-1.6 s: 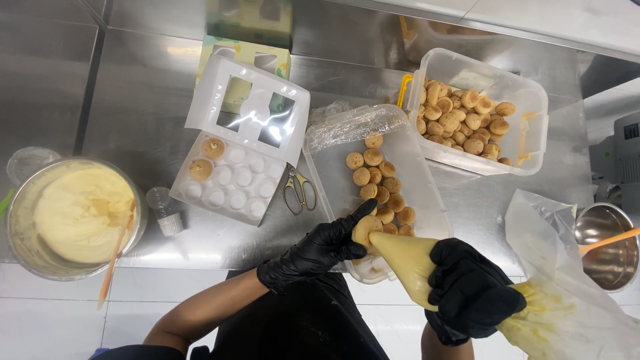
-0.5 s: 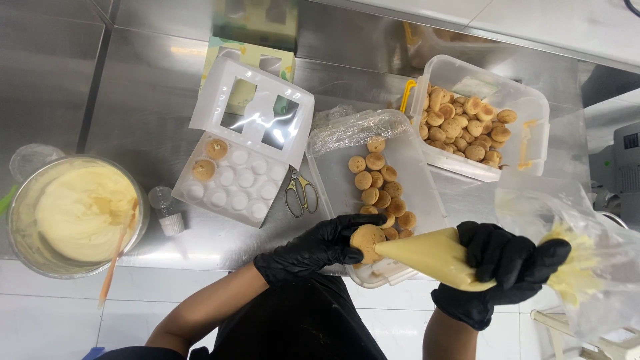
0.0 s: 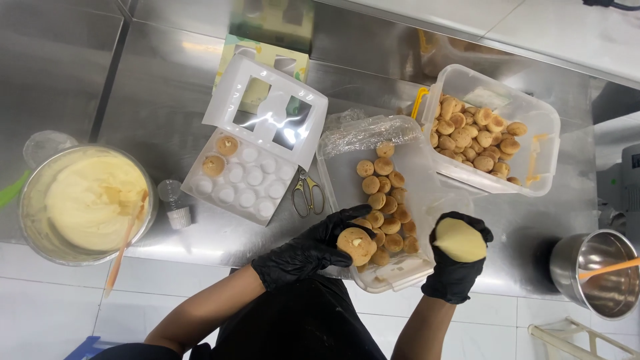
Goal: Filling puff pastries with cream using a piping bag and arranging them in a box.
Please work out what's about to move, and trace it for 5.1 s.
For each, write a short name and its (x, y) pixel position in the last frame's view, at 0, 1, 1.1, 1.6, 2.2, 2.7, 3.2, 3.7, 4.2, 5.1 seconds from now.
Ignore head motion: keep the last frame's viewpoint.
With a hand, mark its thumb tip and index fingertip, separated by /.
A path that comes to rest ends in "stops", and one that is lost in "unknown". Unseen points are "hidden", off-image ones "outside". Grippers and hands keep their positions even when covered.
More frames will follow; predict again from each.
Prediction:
clear piping bag with yellow cream: (460, 238) (364, 219) (344, 205) (206, 200) (378, 176) (407, 201) (420, 209) (493, 241) (496, 280) (503, 304)
round golden puff pastry: (354, 245) (264, 238) (248, 247) (206, 268) (222, 186) (220, 184) (218, 183) (203, 179) stops
round golden puff pastry: hidden hidden hidden (358, 234) (358, 234) (358, 234) (358, 234) (358, 234) (363, 238) (375, 248)
left hand: (348, 260)/(364, 215) (264, 246)/(281, 221) (254, 261)/(264, 227) (224, 276)/(216, 244) (230, 194)/(216, 172) (213, 179)/(215, 171) (219, 168)/(213, 168) (224, 177)/(226, 160) (362, 227)/(363, 223) (366, 252)/(394, 229)
right hand: (486, 225)/(478, 230) (391, 189)/(376, 224) (365, 174)/(358, 208) (206, 177)/(202, 189) (399, 156)/(389, 177) (431, 181)/(422, 201) (445, 192)/(435, 200) (525, 243)/(510, 231) (538, 282)/(521, 271) (580, 341)/(505, 334)

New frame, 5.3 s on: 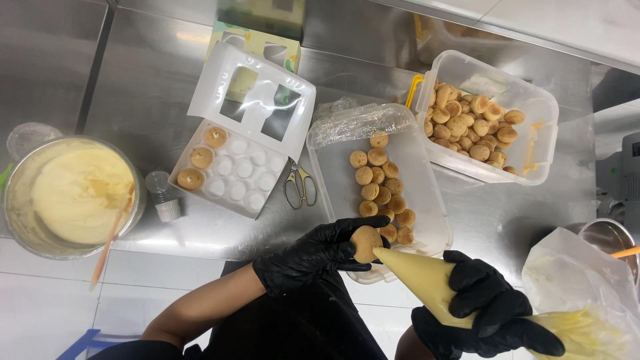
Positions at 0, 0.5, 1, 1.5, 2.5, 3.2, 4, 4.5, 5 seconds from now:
clear piping bag with yellow cream: (485, 303) (479, 300) (481, 291) (448, 220) (472, 226) (477, 224) (467, 213) (460, 220) (452, 229)
round golden puff pastry: (366, 243) (367, 246) (369, 239) (362, 223) (365, 215) (366, 214) (369, 223) (307, 187) (240, 145)
left hand: (357, 250)/(382, 222) (363, 258)/(379, 227) (364, 250)/(381, 223) (355, 226)/(367, 206) (369, 231)/(367, 187) (369, 229)/(369, 188) (363, 233)/(376, 202) (317, 200)/(311, 169) (248, 155)/(237, 130)
right hand: (558, 340)/(483, 322) (551, 328)/(466, 328) (546, 314)/(472, 318) (500, 200)/(457, 221) (514, 237)/(461, 247) (522, 228)/(471, 246) (510, 207)/(489, 232) (492, 219)/(480, 231) (423, 233)/(447, 225)

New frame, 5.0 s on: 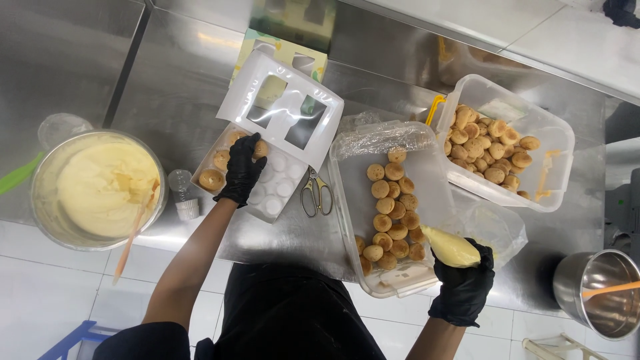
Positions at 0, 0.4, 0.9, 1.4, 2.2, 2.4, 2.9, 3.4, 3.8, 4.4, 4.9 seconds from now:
clear piping bag with yellow cream: (464, 248) (492, 259) (507, 284) (500, 295) (517, 302) (521, 312) (512, 310) (516, 304) (516, 294) (480, 252) (470, 269)
round golden puff pastry: (380, 189) (380, 189) (380, 189) (396, 189) (399, 252) (399, 252) (398, 250) (397, 250) (398, 250) (392, 247) (249, 167)
left hand: (265, 160)/(257, 135) (261, 159)/(259, 140) (328, 167)/(331, 154) (389, 197)/(396, 186) (395, 280)/(416, 226) (396, 281)/(412, 225) (396, 278)/(408, 219) (395, 279)/(407, 219) (395, 280)/(408, 218) (390, 274)/(405, 228) (254, 178)/(247, 149)
right hand: (435, 249)/(459, 243) (491, 262)/(511, 252) (555, 303)/(531, 269) (534, 296)/(532, 283) (573, 322)/(498, 314) (559, 332)/(479, 317) (539, 317)/(474, 314) (548, 310)/(476, 318) (551, 307)/(492, 310) (526, 238)/(495, 271) (500, 253)/(492, 273)

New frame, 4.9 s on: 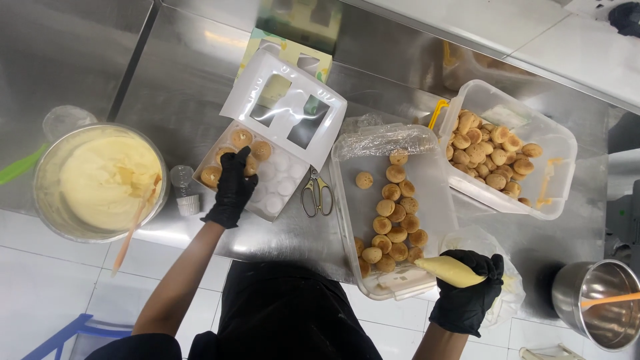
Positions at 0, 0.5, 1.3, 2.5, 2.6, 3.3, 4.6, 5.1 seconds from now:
clear piping bag with yellow cream: (468, 273) (468, 276) (513, 307) (512, 297) (513, 299) (495, 298) (532, 299) (524, 297)
round golden puff pastry: (364, 180) (364, 180) (364, 180) (364, 180) (364, 180) hidden (402, 257) (399, 255)
left hand: (254, 176)/(248, 147) (244, 175)/(249, 156) (244, 178)/(242, 146) (251, 182)/(250, 143) (250, 180)/(249, 143) (367, 188)/(372, 177) (400, 281)/(418, 232) (401, 275)/(414, 231)
right hand: (499, 258)/(490, 278) (501, 260)/(492, 282) (540, 312)/(538, 304) (537, 297)/(536, 291) (537, 298)/(538, 292) (540, 303)/(533, 273) (553, 296)/(483, 302) (539, 294)/(474, 307)

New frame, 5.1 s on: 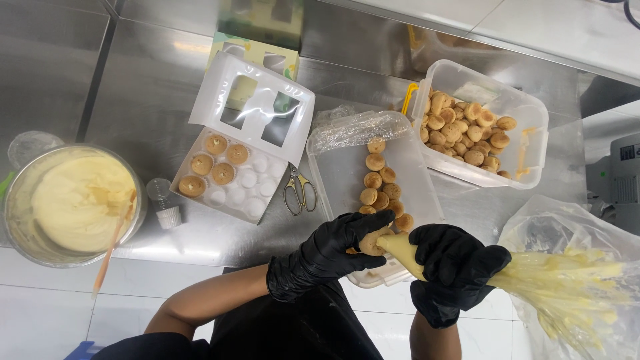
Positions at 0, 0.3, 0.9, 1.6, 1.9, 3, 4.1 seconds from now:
clear piping bag with yellow cream: (495, 267) (499, 266) (498, 262) (407, 226) (402, 237) (441, 236) (485, 248)
round golden puff pastry: (373, 242) (373, 240) (372, 239) (328, 235) (227, 195) hidden (216, 195)
round golden puff pastry: (368, 196) (368, 196) (368, 196) (368, 196) (368, 196) (368, 196) (391, 211)
left hand: (379, 261)/(386, 216) (378, 262)/(384, 214) (376, 263)/(381, 215) (334, 252)/(342, 217) (237, 206)/(229, 179) (221, 200)/(220, 185) (396, 229)/(407, 191)
right hand: (509, 261)/(451, 283) (513, 257)/(457, 284) (519, 255)/(467, 281) (435, 199)/(423, 222) (433, 216)/(429, 232) (452, 227)/(450, 217) (532, 238)/(504, 263)

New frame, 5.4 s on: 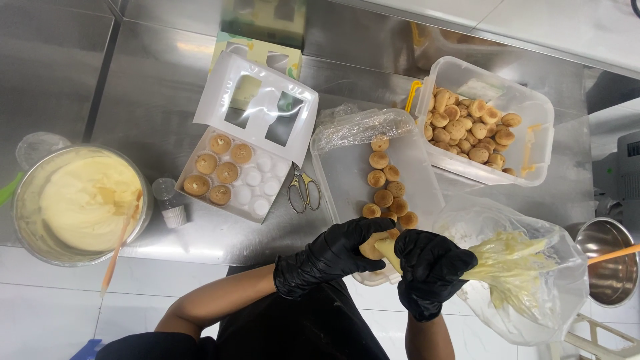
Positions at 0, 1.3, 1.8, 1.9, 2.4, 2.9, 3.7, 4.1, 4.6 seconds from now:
clear piping bag with yellow cream: (475, 262) (426, 243) (423, 246) (424, 247) (429, 251) (442, 239) (266, 248) (235, 271) (207, 303)
round golden puff pastry: (375, 245) (281, 184) (264, 171) (265, 171) (265, 169) hidden hidden (252, 175) (252, 175)
left hand: (384, 269)/(391, 224) (294, 196)/(280, 167) (267, 180)/(261, 157) (267, 181)/(261, 160) (262, 174)/(257, 153) (266, 181)/(259, 161) (223, 279)/(242, 259) (197, 315)/(216, 283) (160, 349)/(167, 312)
right hand: (470, 263)/(422, 274) (455, 230)/(446, 232) (441, 238)/(439, 235) (439, 239)/(437, 236) (464, 241)/(457, 239) (449, 227)/(431, 229) (330, 297)/(293, 241) (269, 231)/(249, 243) (210, 253)/(183, 268)

